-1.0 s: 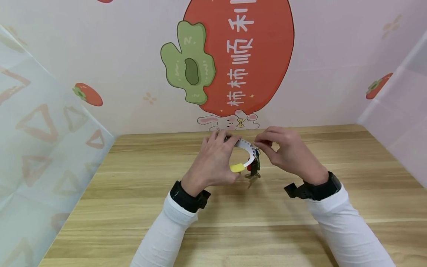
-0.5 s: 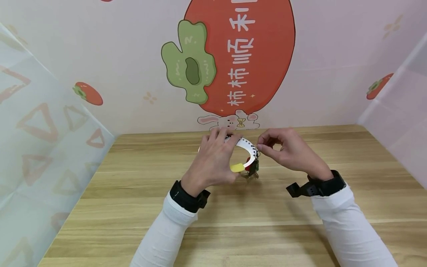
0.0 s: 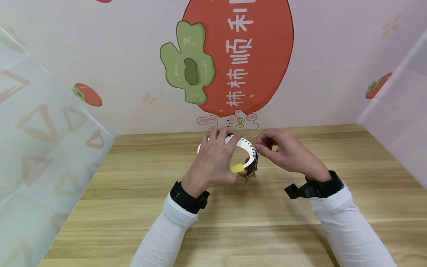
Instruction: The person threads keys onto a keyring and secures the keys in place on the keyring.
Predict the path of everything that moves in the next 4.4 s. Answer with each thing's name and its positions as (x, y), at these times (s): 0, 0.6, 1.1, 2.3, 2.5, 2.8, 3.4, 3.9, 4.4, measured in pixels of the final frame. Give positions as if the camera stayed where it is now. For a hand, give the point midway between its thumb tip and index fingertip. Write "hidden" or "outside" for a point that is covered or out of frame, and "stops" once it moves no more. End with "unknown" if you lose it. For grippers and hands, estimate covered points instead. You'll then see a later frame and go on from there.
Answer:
metal key ring with yellow grip and tagged keys: (236, 155) (236, 154) (236, 153) (235, 154) (235, 154) (235, 156) (238, 161) (236, 165) (233, 159)
left hand: (238, 155) (239, 154) (240, 153) (238, 154) (239, 154) (238, 157) (239, 164) (235, 168) (235, 162)
right hand: (254, 150) (255, 148) (254, 149) (253, 148) (254, 149) (253, 151) (254, 157) (252, 161) (250, 156)

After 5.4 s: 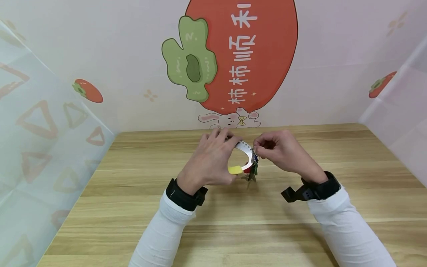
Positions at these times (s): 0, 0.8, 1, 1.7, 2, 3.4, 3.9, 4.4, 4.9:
metal key ring with yellow grip and tagged keys: (236, 157) (236, 157) (236, 155) (235, 154) (234, 152) (237, 154) (239, 154) (243, 149) (248, 136)
left hand: (237, 158) (237, 160) (237, 157) (236, 154) (235, 152) (239, 154) (240, 152) (233, 143) (225, 128)
right hand: (253, 151) (251, 154) (251, 150) (250, 146) (249, 143) (250, 143) (252, 147) (251, 145) (258, 136)

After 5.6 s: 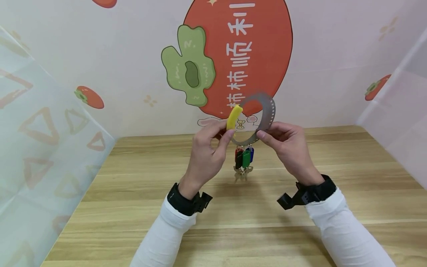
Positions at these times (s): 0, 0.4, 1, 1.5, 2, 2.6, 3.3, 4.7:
metal key ring with yellow grip and tagged keys: (249, 128) (250, 127) (248, 130) (247, 132) (244, 143) (243, 164) (235, 159) (232, 161)
left hand: (232, 129) (231, 128) (232, 128) (231, 129) (231, 143) (228, 160) (223, 152) (220, 155)
right hand: (255, 132) (258, 128) (258, 130) (257, 132) (255, 144) (253, 166) (245, 150) (235, 156)

